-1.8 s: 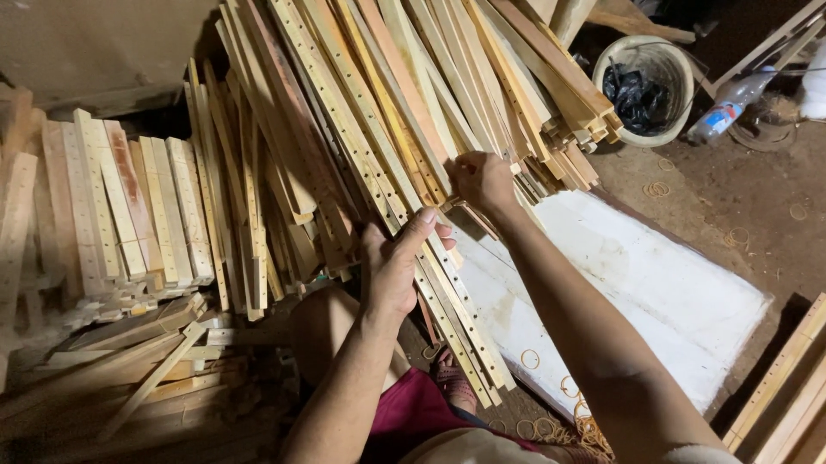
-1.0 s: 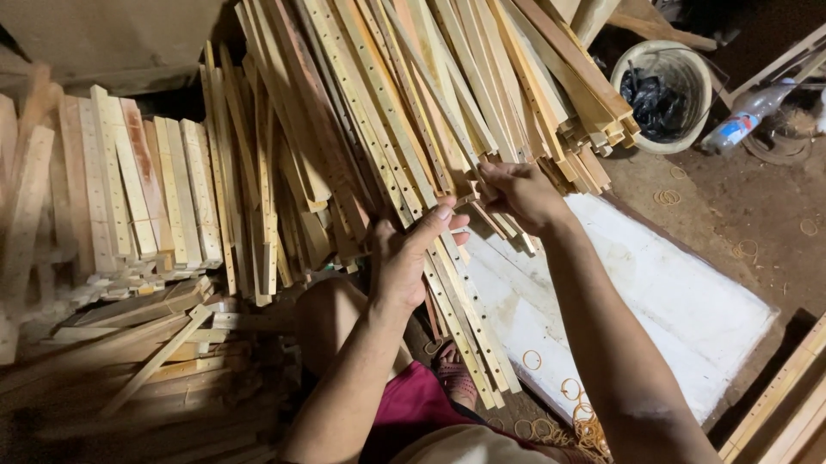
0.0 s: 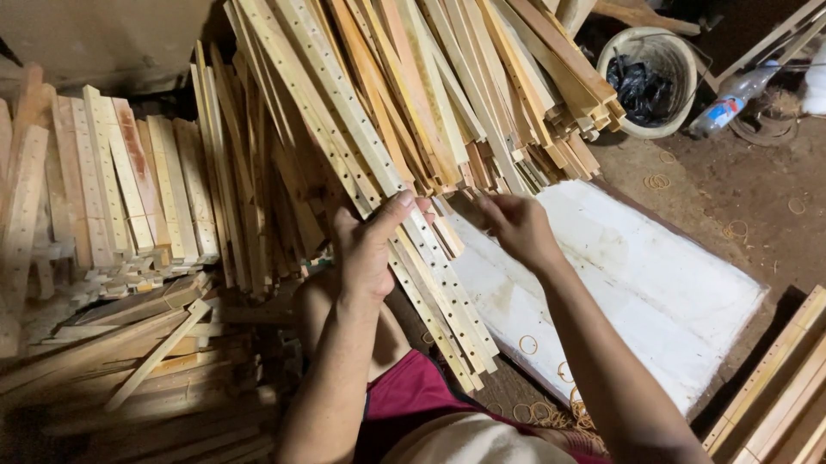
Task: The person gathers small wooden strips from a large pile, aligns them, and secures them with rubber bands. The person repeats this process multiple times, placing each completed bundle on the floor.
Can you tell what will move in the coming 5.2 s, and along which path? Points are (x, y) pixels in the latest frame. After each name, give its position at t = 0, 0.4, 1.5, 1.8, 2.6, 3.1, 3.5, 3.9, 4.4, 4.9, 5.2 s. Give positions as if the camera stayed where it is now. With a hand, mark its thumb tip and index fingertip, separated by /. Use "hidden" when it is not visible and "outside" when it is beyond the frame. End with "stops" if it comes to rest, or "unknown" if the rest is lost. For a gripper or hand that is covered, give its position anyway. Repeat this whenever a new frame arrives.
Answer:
bundle of pale drilled wooden strips: (372, 183) (350, 178) (374, 172) (375, 172) (376, 172) (392, 168) (404, 170) (446, 178) (547, 197) (545, 198) (534, 194)
single pale wooden strip: hidden hidden hidden hidden hidden hidden (493, 84) (507, 112) (578, 166) (581, 178) (580, 182)
left hand: (411, 198)/(400, 193) (392, 195)/(379, 188) (416, 199)/(399, 186) (416, 199)/(400, 188) (415, 199)/(396, 189) (432, 203)/(414, 196) (440, 203)/(423, 195) (458, 219)/(446, 208) (573, 232)/(546, 187) (577, 233)/(515, 213) (548, 235)/(526, 252)
right hand: (471, 201)/(472, 216) (460, 151)/(465, 152) (461, 154)/(465, 166) (420, 160)/(438, 152) (464, 136)/(473, 130) (489, 132)/(492, 139) (517, 129)/(510, 135) (543, 233)/(527, 238) (594, 343)/(576, 326) (585, 344)/(578, 324) (572, 338)/(574, 313)

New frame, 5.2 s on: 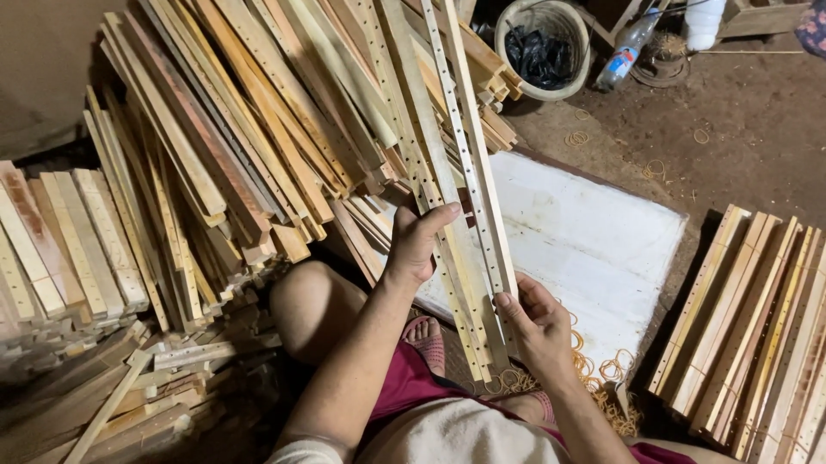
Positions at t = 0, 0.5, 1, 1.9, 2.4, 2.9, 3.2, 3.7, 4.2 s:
bundle of pale drilled wooden strips: (439, 174) (436, 179) (426, 171) (435, 161) (452, 161) (494, 154) (558, 189) (584, 190) (548, 163)
single pale wooden strip: (480, 155) (451, 153) hidden hidden hidden hidden hidden hidden hidden
left hand: (458, 210)/(442, 231) (442, 202)/(444, 183) (412, 195)/(456, 187) (479, 206)/(471, 208) (470, 129)/(471, 128) (538, 210)/(520, 217) (550, 232)/(533, 234) (577, 229)/(559, 211) (581, 173)/(568, 170)
right hand: (502, 302)/(504, 278) (496, 312)/(494, 286) (489, 313)/(498, 280) (441, 311)/(482, 230) (609, 270)/(546, 245) (562, 229)/(581, 179) (532, 185)/(573, 143) (648, 72)/(597, 10) (597, 168)/(633, 124)

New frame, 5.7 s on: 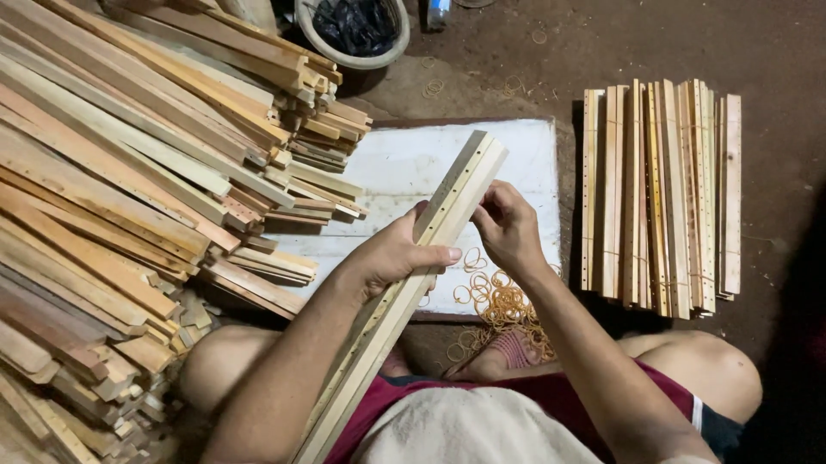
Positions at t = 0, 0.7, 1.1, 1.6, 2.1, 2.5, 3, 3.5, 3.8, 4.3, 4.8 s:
bundle of pale drilled wooden strips: (391, 307) (378, 327) (335, 306) (273, 149) (364, 261) (348, 305) (347, 309) (365, 315) (354, 320) (390, 314) (377, 264)
orange rubber band: (480, 206) (493, 187) (393, 160) (213, 81) (270, 301) (303, 431) (308, 435) (312, 444) (309, 447) (323, 447) (342, 393)
orange rubber band: hidden hidden hidden hidden hidden hidden (492, 280) (461, 186) (441, 197) (502, 168) (402, 124)
left hand: (461, 255)/(446, 212) (448, 276)/(440, 263) (407, 204)/(394, 185) (247, 82)/(167, 78) (425, 256)/(405, 223) (406, 216)/(396, 228) (422, 221)/(413, 213) (448, 213)/(442, 210) (431, 209)/(424, 211) (461, 240)/(450, 238) (428, 152)/(419, 151)
right hand: (468, 203)/(475, 206) (510, 119)/(484, 123) (442, 191)/(442, 182) (432, 253)/(426, 226) (414, 216)/(407, 201) (479, 282)/(489, 264) (487, 290)/(491, 288) (461, 170)/(467, 178) (446, 182)/(446, 194) (490, 104)/(479, 115) (402, 291)/(400, 246)

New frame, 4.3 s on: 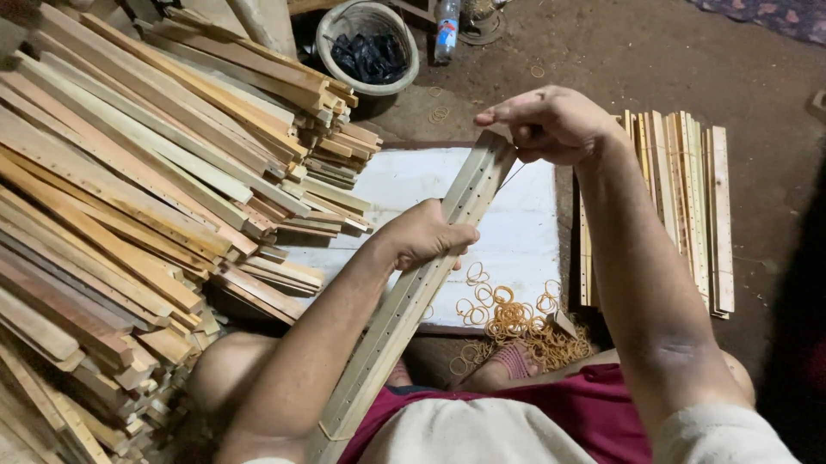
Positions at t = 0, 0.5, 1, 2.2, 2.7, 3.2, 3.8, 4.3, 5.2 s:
bundle of pale drilled wooden strips: (407, 296) (399, 244) (516, 178) (708, 203) (685, 242) hidden hidden hidden hidden
orange rubber band: (334, 434) (354, 381) hidden hidden hidden hidden hidden hidden hidden
orange rubber band: (508, 170) (418, 132) (504, 70) hidden hidden hidden hidden hidden hidden
left hand: (469, 239)/(458, 239) (441, 157)/(432, 158) (526, 198)/(502, 201) (659, 252)/(647, 257) (419, 180)/(449, 186) (284, 182)/(292, 180) (270, 183)/(275, 184) (253, 161)/(271, 174) (248, 165)/(275, 176)
right hand: (498, 113)/(489, 123) (416, 280)/(411, 246) (480, 269)/(493, 256) (697, 238)/(712, 235) (430, 222)/(419, 183) (307, 179)/(304, 172) (269, 175)/(286, 163) (304, 186)/(303, 182) (322, 143)/(330, 132)

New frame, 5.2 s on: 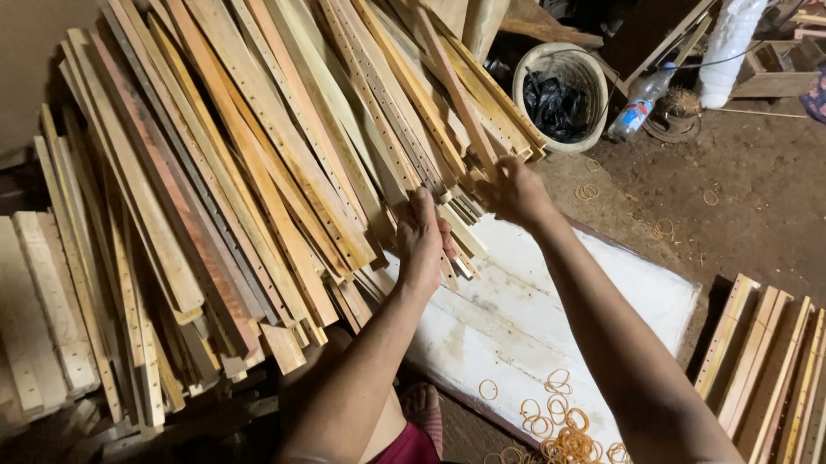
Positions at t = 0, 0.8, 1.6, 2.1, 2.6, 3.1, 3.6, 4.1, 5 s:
bundle of tan and orange drilled strips: (394, 142) (419, 214) (399, 198) (401, 192) (412, 204) (410, 209) (378, 190) (388, 196) (386, 205)
single orange drilled wooden strip: (407, 84) (407, 84) (395, 72) (427, 140) (418, 229) hidden hidden hidden hidden
left hand: (423, 191)/(438, 208) (441, 214)/(450, 229) (405, 200)/(427, 215) (407, 210)/(424, 223) (423, 213)/(426, 222) (448, 226)/(433, 236) (425, 216)/(425, 231) (433, 219)/(423, 234) (425, 218)/(407, 227)
right hand: (485, 186)/(497, 177) (468, 333)/(461, 313) (448, 166)/(453, 157) (486, 262)/(474, 256) (478, 342)/(464, 318) (491, 204)/(491, 210) (440, 175)/(466, 166) (470, 201)/(461, 208) (446, 173)/(446, 183)

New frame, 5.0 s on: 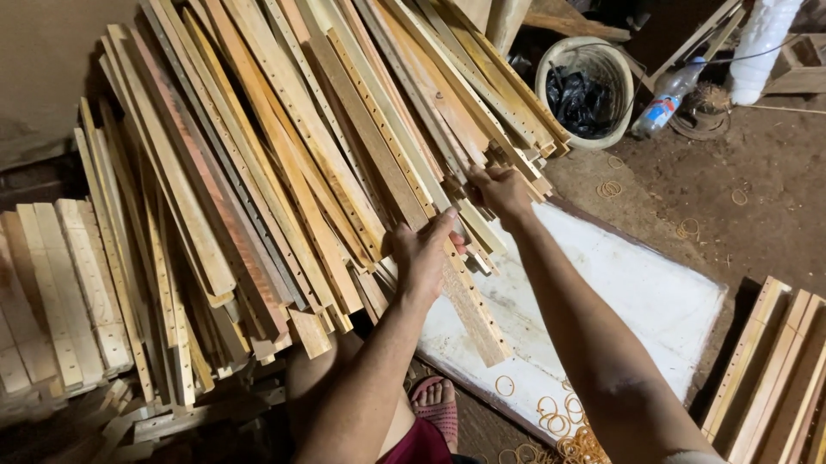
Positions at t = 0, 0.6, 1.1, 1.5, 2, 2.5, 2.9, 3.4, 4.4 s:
bundle of tan and orange drilled strips: (410, 197) (412, 198) (412, 199) (412, 198) (418, 191) (418, 193) (419, 197) (426, 201) (424, 234)
single yellow wooden strip: hidden hidden hidden hidden hidden hidden (437, 78) (441, 79) (418, 202)
left hand: (450, 211)/(430, 220) (452, 213)/(436, 224) (453, 215)/(439, 226) (452, 216)/(440, 226) (458, 211)/(447, 219) (459, 212)/(440, 222) (460, 213)/(445, 222) (464, 217)/(451, 225) (466, 254)/(463, 261)
right hand: (468, 168)/(468, 178) (465, 173)/(474, 186) (508, 182)/(505, 201) (479, 187)/(480, 210) (496, 146)/(497, 144) (473, 163)/(479, 152) (502, 169)/(490, 179) (497, 181)/(494, 189) (523, 345)/(516, 311)

